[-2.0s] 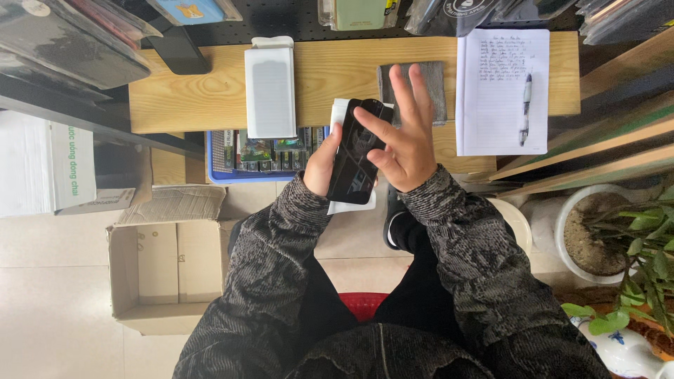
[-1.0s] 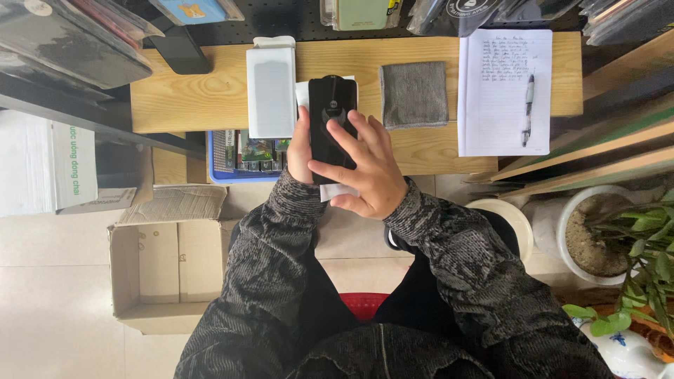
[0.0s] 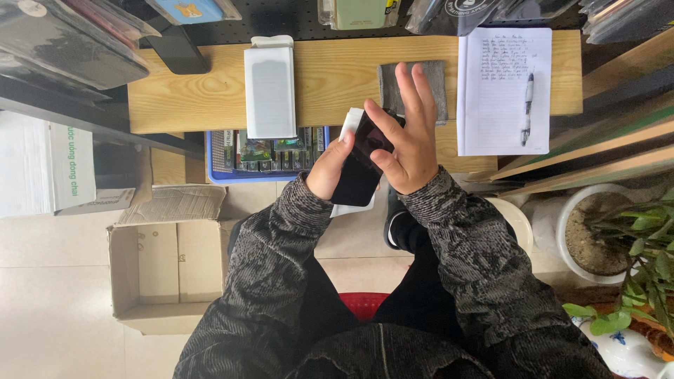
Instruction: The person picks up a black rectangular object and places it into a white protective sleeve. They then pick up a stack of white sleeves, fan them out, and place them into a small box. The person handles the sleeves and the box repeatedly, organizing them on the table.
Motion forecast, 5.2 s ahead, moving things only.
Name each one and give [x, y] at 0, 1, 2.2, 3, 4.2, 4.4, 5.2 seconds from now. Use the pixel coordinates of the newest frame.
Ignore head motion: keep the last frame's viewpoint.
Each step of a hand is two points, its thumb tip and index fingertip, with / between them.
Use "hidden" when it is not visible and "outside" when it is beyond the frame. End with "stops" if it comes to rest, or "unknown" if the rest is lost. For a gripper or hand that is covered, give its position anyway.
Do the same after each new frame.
black glass screen protector: [363, 157] [319, 124] [364, 156] [325, 131] [347, 142] [332, 132] [304, 121]
white protective sleeve: [353, 161] [310, 136] [349, 153] [318, 141] [337, 150] [326, 141] [315, 145]
left hand: [352, 136]/[386, 140] [287, 111]/[342, 107] [351, 140]/[377, 125] [290, 114]/[349, 112] [314, 111]/[357, 109] [296, 110]/[345, 104] [266, 108]/[296, 86]
right hand: [379, 160]/[369, 107] [331, 227]/[306, 184] [370, 169]/[366, 110] [326, 227]/[300, 185] [347, 181]/[330, 135] [332, 205]/[310, 164] [336, 207]/[314, 169]

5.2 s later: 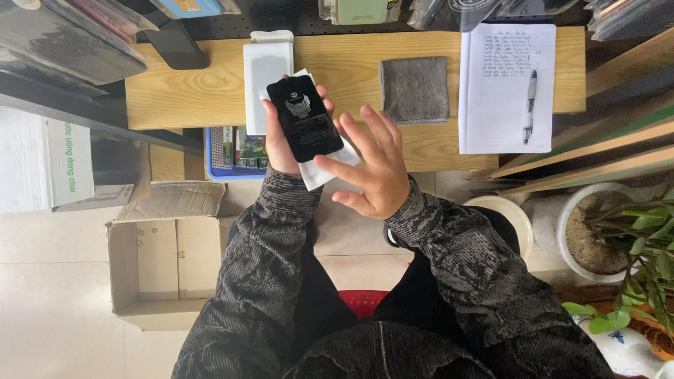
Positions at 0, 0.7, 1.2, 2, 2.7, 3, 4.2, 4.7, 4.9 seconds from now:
black glass screen protector: [304, 118] [301, 117] [329, 135] [328, 133] [301, 118] [307, 117] [351, 136] [350, 137] [349, 143]
white protective sleeve: [315, 142] [310, 144] [330, 144] [328, 146] [314, 147] [314, 149] [340, 136] [339, 137] [332, 140]
left hand: [266, 104]/[296, 82] [265, 107]/[286, 78] [298, 112]/[337, 86] [298, 113]/[323, 79] [264, 110]/[285, 92] [268, 113]/[279, 91] [375, 151]/[343, 94] [372, 147]/[345, 91] [352, 138]/[341, 87]
right hand: [337, 206]/[314, 167] [351, 196]/[334, 150] [378, 165]/[356, 120] [384, 151]/[375, 99] [352, 186]/[340, 136] [346, 194]/[331, 147] [373, 164]/[352, 134] [405, 114]/[390, 106] [393, 124]/[388, 116]

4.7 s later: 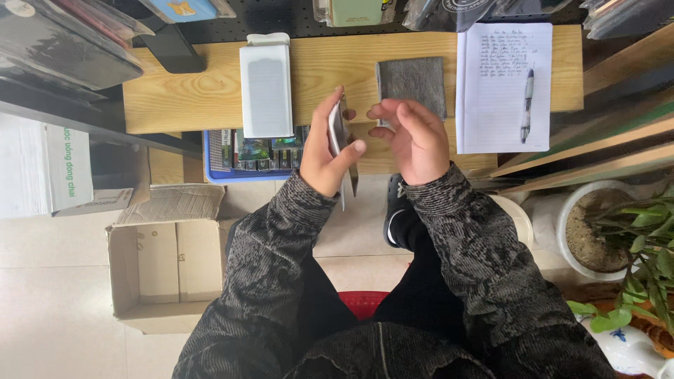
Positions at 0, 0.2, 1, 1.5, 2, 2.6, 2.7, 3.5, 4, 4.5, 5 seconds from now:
black glass screen protector: [347, 139] [346, 145] [352, 152] [362, 128] [400, 134] [414, 165] [410, 161] [404, 146] [404, 140] [386, 150] [396, 148]
white protective sleeve: [335, 139] [329, 141] [330, 137] [348, 133] [336, 120] [337, 128] [338, 128] [348, 137] [357, 135] [348, 137] [355, 140]
left hand: [368, 149]/[341, 93] [348, 140]/[337, 88] [346, 156]/[365, 112] [384, 157]/[358, 105] [350, 134]/[340, 95] [334, 126]/[339, 101] [334, 128]/[340, 114] [350, 125]/[337, 127] [355, 135]/[345, 136] [358, 142]/[356, 137] [361, 141]/[366, 127]
right hand: [402, 115]/[387, 107] [389, 125]/[385, 117] [397, 139]/[413, 151] [378, 127]/[393, 82] [435, 118]/[404, 80] [459, 148]/[379, 102] [453, 149]/[381, 101] [437, 126]/[388, 92] [429, 130]/[423, 83] [400, 138]/[407, 86] [423, 121]/[416, 79]

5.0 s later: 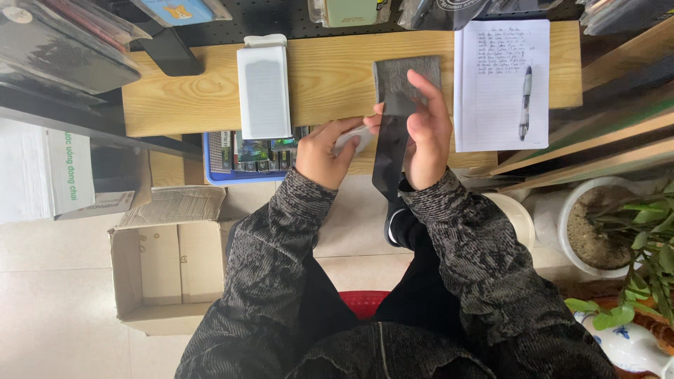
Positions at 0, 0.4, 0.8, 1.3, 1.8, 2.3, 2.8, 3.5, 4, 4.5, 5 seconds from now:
black glass screen protector: [393, 147] [423, 120] [416, 108] [405, 105] [384, 122] [356, 114] hidden hidden hidden hidden hidden
white protective sleeve: [353, 140] [353, 150] [347, 137] [346, 139] [352, 142] [355, 163] [355, 165] [363, 151] [359, 155] [344, 142] [317, 144]
left hand: [358, 141]/[363, 128] [352, 135]/[338, 151] [354, 137]/[356, 134] [355, 140]/[358, 130] [364, 142]/[365, 133] [362, 129]/[361, 132] [360, 128]/[359, 135] [380, 145]/[369, 142] [373, 144]/[363, 137] [349, 122]/[343, 124] [256, 90]/[286, 92]
right hand: [418, 120]/[411, 79] [473, 90]/[443, 72] [470, 84]/[450, 79] [457, 86]/[445, 80] [414, 107]/[431, 81] [362, 141]/[364, 111] [357, 147]/[360, 129] [371, 133]/[376, 118] [363, 139]/[368, 131] [344, 168]/[344, 158] [329, 203]/[328, 212]

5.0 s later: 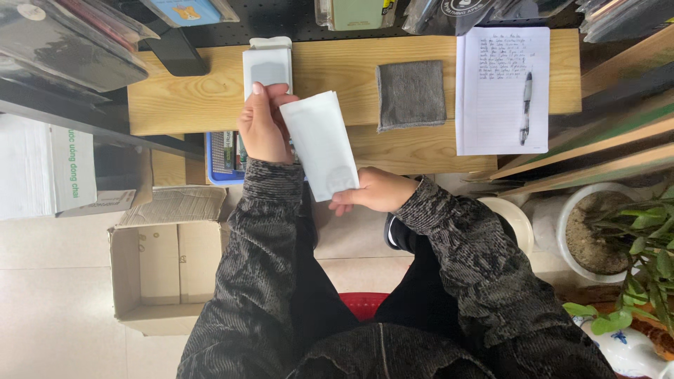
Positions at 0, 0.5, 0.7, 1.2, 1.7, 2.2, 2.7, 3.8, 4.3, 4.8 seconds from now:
white protective sleeve: [320, 145] [371, 128] [373, 132] [376, 146] [304, 106] [264, 95] [268, 90] hidden hidden hidden
stack of white sleeves: [268, 84] [268, 84] [268, 84] [268, 84] [268, 84] [268, 84] [268, 84] [263, 82] [324, 87] [344, 89]
left hand: [261, 90]/[290, 93] [358, 131]/[349, 141] [365, 137]/[354, 144] [371, 147]/[361, 149] [301, 108]/[292, 104] [258, 100]/[234, 82] [298, 119]/[254, 81] [285, 122]/[245, 72] [343, 127]/[302, 79] [365, 134]/[320, 81]
right hand: [332, 203]/[330, 213] [357, 133]/[350, 148] [379, 121]/[367, 140] [399, 106]/[394, 118] [420, 93]/[416, 122] [399, 107]/[408, 145] [389, 118]/[407, 143] [370, 128]/[395, 147] [349, 117]/[354, 111] [354, 114]/[358, 101]

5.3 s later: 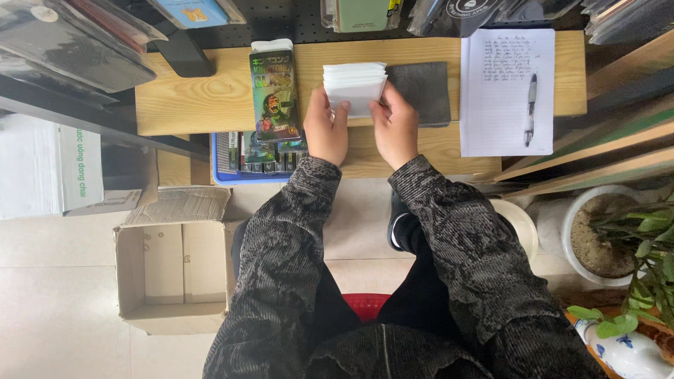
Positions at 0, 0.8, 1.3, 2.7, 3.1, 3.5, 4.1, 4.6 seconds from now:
stack of white sleeves: [354, 89] [358, 91] [351, 109] [357, 109] [357, 105] [352, 109] [363, 103] [356, 106]
left hand: [344, 106]/[336, 91] [350, 110]/[342, 92] [355, 113]/[360, 97] [343, 122]/[339, 96] [326, 119]/[326, 99] [354, 117]/[345, 89] [341, 115]/[336, 89] [357, 118]/[346, 94]
right hand: [370, 106]/[375, 80] [371, 112]/[376, 91] [377, 114]/[375, 106] [380, 109]/[379, 108] [388, 101]/[388, 99] [375, 107]/[374, 106] [397, 95]/[399, 87] [378, 107]/[377, 106]

